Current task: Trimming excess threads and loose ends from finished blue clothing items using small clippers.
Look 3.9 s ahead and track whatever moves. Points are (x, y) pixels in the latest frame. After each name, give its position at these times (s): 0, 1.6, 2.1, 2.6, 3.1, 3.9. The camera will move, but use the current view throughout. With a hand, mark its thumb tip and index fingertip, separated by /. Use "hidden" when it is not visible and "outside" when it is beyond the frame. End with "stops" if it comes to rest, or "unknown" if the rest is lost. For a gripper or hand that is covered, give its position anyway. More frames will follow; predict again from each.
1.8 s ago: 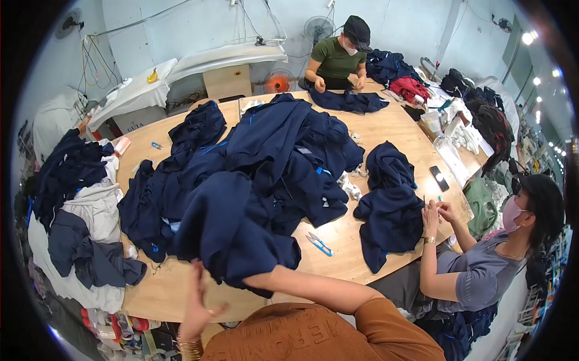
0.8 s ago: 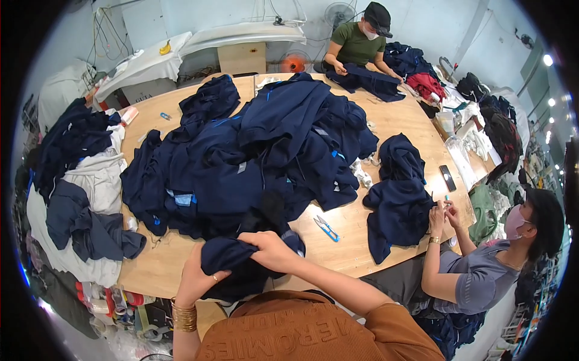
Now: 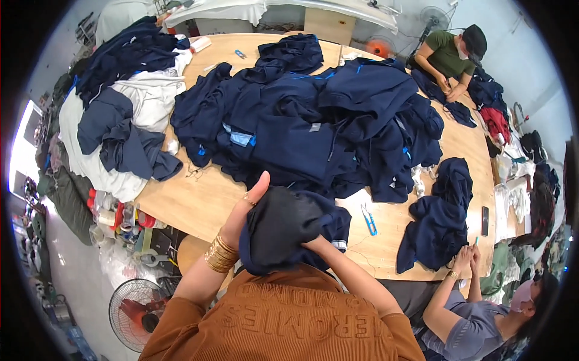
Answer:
navy shorts with white side stripes: (289, 230) (309, 233) (296, 123) (283, 136) (296, 129) (303, 130)
left hand: (255, 174)/(290, 195) (150, 193)/(148, 160) (138, 59)/(150, 45) (202, 108)/(201, 98) (231, 155)/(221, 135) (318, 167)/(328, 172)
right hand: (287, 217)/(280, 210) (410, 207)/(423, 180) (447, 112)/(455, 99) (364, 150)/(368, 141) (360, 187)/(372, 171) (369, 173)/(368, 173)

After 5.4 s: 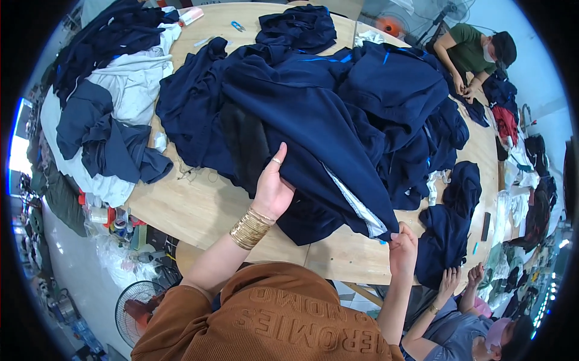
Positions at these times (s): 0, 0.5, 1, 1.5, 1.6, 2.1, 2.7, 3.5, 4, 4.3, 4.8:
navy shorts with white side stripes: (303, 144) (295, 145) (289, 146) (291, 138) (298, 137) (297, 139) (299, 140) (294, 150) (287, 136) (286, 132) (280, 138)
blue thread clippers: (379, 226) (379, 226) (379, 226) (379, 226) (379, 226) (379, 226) (379, 226) (381, 224) (301, 157) (293, 148) (369, 149)
left hand: (282, 144)/(298, 141) (286, 175)/(298, 170) (304, 217)/(302, 215) (282, 143)/(281, 133) (286, 144)/(286, 135) (278, 137)/(276, 135) (280, 135)/(279, 134) (276, 131)/(275, 129) (278, 132)/(274, 130) (279, 133)/(275, 130) (223, 122)/(216, 124)
right hand: (391, 235)/(398, 241) (331, 186)/(338, 169) (319, 146)/(324, 151) (323, 145)/(329, 153) (326, 145)/(332, 153) (326, 147)/(332, 154) (327, 147)/(334, 154) (385, 226)/(386, 224) (302, 163)/(317, 161) (291, 150)/(306, 152) (357, 149)/(377, 141)

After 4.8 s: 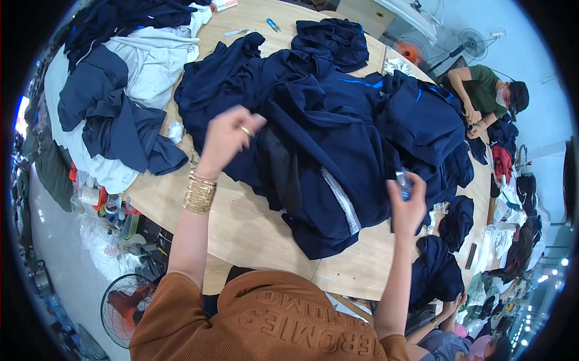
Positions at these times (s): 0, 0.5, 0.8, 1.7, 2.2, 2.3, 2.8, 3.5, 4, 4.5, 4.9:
navy shorts with white side stripes: (321, 158) (338, 171) (359, 146) (334, 140) (329, 141) (329, 141) (314, 154) (338, 148) (309, 177) (310, 175) (338, 182)
blue thread clippers: (403, 184) (463, 224) (503, 193) (422, 234) (426, 175) (428, 170) (437, 213) (461, 216) (404, 245) (412, 190) (458, 195)
left hand: (264, 130)/(254, 130) (254, 103)/(264, 100) outside (245, 178)/(240, 156) (250, 149)/(248, 156) (249, 149)/(244, 156) (227, 184)/(220, 186) (229, 173)/(224, 159) (210, 165)/(230, 161) (224, 170)/(232, 162) (248, 147)/(240, 145)
right hand: (388, 180)/(405, 175) (450, 207)/(446, 213) (503, 166)/(501, 174) (409, 228)/(412, 224) (406, 161)/(409, 163) (410, 154)/(410, 156) (426, 207)/(427, 208) (440, 201)/(443, 200) (391, 241)/(389, 241) (402, 182)/(401, 182) (445, 188)/(446, 186)

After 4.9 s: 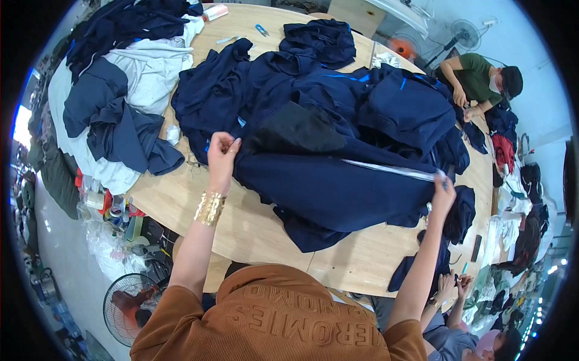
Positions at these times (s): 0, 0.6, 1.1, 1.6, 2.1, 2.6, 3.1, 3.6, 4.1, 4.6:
blue thread clippers: (449, 179) (357, 167) (354, 167) (356, 172) (351, 173) (342, 170) (343, 170) (334, 168) (334, 168) (345, 171)
left hand: (240, 143)/(232, 141) (308, 157)/(313, 152) (317, 165)/(319, 159) (318, 156)/(315, 155) (320, 160)/(320, 157) (318, 156)/(317, 154) (320, 159)/(317, 158) (321, 154)/(318, 155) (321, 154)/(318, 155) (311, 150)/(309, 149)
right hand: (438, 175)/(439, 174) (351, 167)/(351, 158) (348, 166)/(346, 159) (352, 171)/(355, 166) (343, 173)/(354, 166) (337, 173)/(349, 167) (338, 172)/(349, 171) (331, 170)/(344, 172) (331, 170)/(343, 171) (341, 170)/(349, 172)

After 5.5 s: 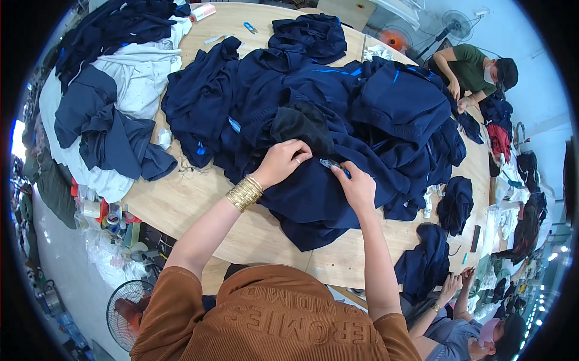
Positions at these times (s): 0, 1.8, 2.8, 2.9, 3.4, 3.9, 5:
navy shorts with white side stripes: (322, 176) (316, 172) (302, 165) (303, 164) (303, 164) (305, 170) (313, 176)
blue thread clippers: (340, 168) (360, 200) (321, 192) (331, 197) (338, 205) (327, 214) (317, 211)
left hand: (308, 155)/(307, 153) (310, 129)/(308, 126) (302, 210)/(308, 209) (311, 203)/(316, 204) (317, 199)/(325, 204) (300, 204)/(303, 203) (299, 213)/(301, 212)
right hand: (336, 167)/(342, 168) (351, 198)/(355, 197) (308, 196)/(309, 200) (318, 198)/(318, 200) (324, 204)/(324, 205) (321, 216)/(329, 206) (315, 213)/(321, 214)

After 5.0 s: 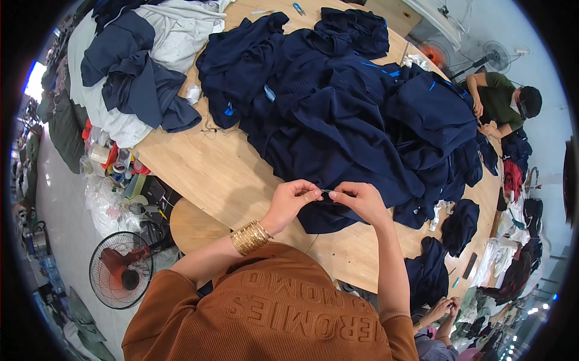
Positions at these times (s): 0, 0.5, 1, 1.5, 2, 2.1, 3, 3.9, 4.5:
navy shorts with white side stripes: (339, 158) (345, 158) (343, 157) (363, 166) (374, 165) (368, 165) (357, 173) (367, 176) (371, 180)
blue thread clippers: (337, 192) (342, 200) (356, 193) (469, 184) (471, 212) (457, 213) (389, 236) (402, 260) (402, 260)
left hand: (318, 192)/(320, 191) (294, 215)/(290, 216) (242, 153)/(235, 138) (302, 113)/(295, 113) (326, 109)/(327, 110) (326, 110)/(329, 111) (311, 188)/(315, 162) (331, 201)/(336, 192) (337, 206)/(342, 200)
right hand: (334, 195)/(338, 198) (345, 203)/(349, 203) (344, 192)/(349, 194) (455, 182)/(450, 176) (463, 211)/(459, 205) (448, 215)/(446, 211) (381, 232)/(391, 223) (350, 207)/(356, 207) (359, 213)/(364, 213)

